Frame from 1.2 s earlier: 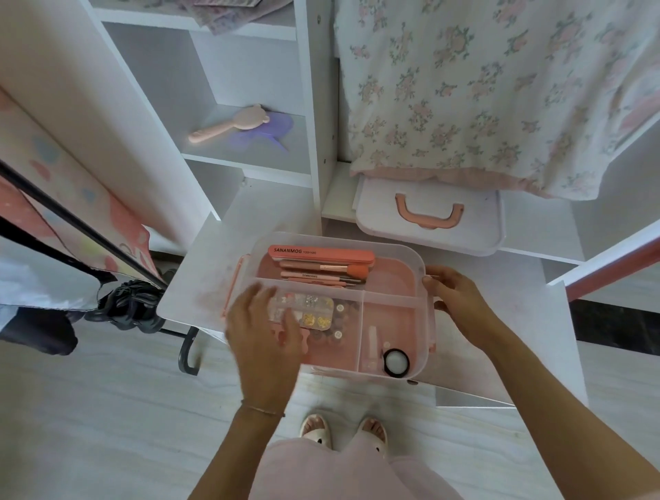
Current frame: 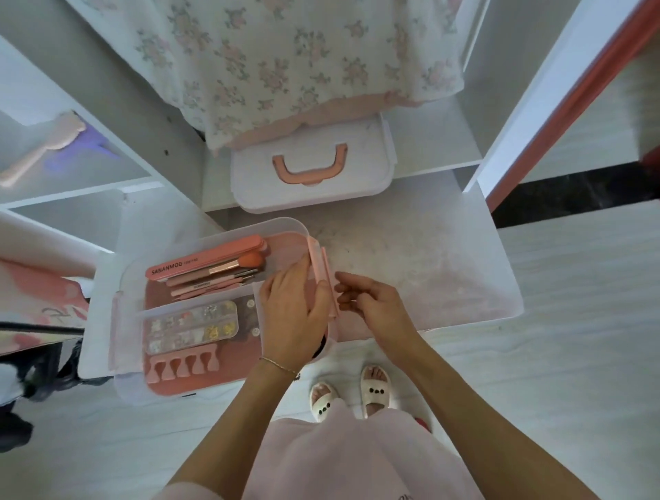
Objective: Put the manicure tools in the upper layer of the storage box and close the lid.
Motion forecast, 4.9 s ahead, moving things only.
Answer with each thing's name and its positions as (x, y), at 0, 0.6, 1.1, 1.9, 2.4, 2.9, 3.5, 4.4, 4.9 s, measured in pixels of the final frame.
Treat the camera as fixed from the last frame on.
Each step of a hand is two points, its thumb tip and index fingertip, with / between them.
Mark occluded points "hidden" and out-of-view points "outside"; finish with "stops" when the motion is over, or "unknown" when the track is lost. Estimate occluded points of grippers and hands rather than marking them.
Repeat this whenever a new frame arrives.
pink storage box with clear tray of manicure tools: (225, 312) (225, 311) (207, 316) (169, 326) (197, 318) (185, 320) (191, 321) (209, 319) (209, 319)
left hand: (320, 277)/(317, 250) (322, 277)/(318, 251) (173, 290)/(182, 273) (77, 362)/(89, 352) (141, 340)/(144, 341) (74, 345)/(126, 316) (91, 296)/(96, 286) (234, 238)/(240, 235) (235, 237)/(239, 234)
right hand: (359, 298)/(334, 275) (352, 308)/(325, 278) (275, 284)/(262, 264) (99, 306)/(117, 299) (106, 302)/(128, 281) (106, 301)/(123, 280) (139, 273)/(133, 258) (308, 182)/(307, 153) (315, 143)/(314, 146)

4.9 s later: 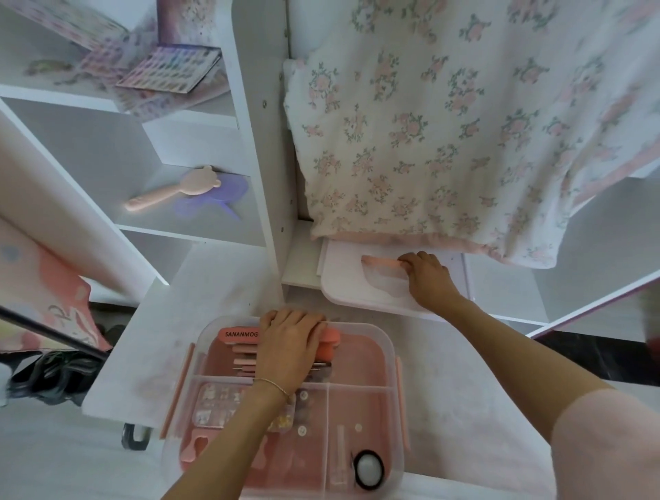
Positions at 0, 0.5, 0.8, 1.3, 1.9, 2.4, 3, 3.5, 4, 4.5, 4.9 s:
white box lid with pink handle: (394, 276) (402, 286) (367, 297) (325, 344) (279, 374) (262, 398) (284, 406) (289, 407) (288, 406) (293, 404) (288, 404)
pink storage box with clear tray of manicure tools: (289, 404) (289, 404) (289, 404) (289, 404) (274, 466) (271, 482) (279, 497) stops
left hand: (317, 326)/(321, 324) (303, 318)/(305, 302) (266, 296)/(262, 274) (210, 334)/(213, 311) (176, 368)/(186, 351) (156, 362)/(180, 357) (184, 380)/(185, 347) (196, 378)/(190, 359) (194, 375)/(181, 345) (190, 376)/(180, 344) (329, 397)/(314, 353)
right hand: (407, 261)/(401, 260) (416, 239)/(401, 233) (383, 251)/(367, 247) (337, 319)/(324, 307) (288, 354)/(281, 344) (279, 367)/(267, 348) (297, 372)/(284, 354) (278, 390)/(281, 395) (250, 421)/(259, 358) (259, 408)/(265, 357) (402, 394)/(423, 359)

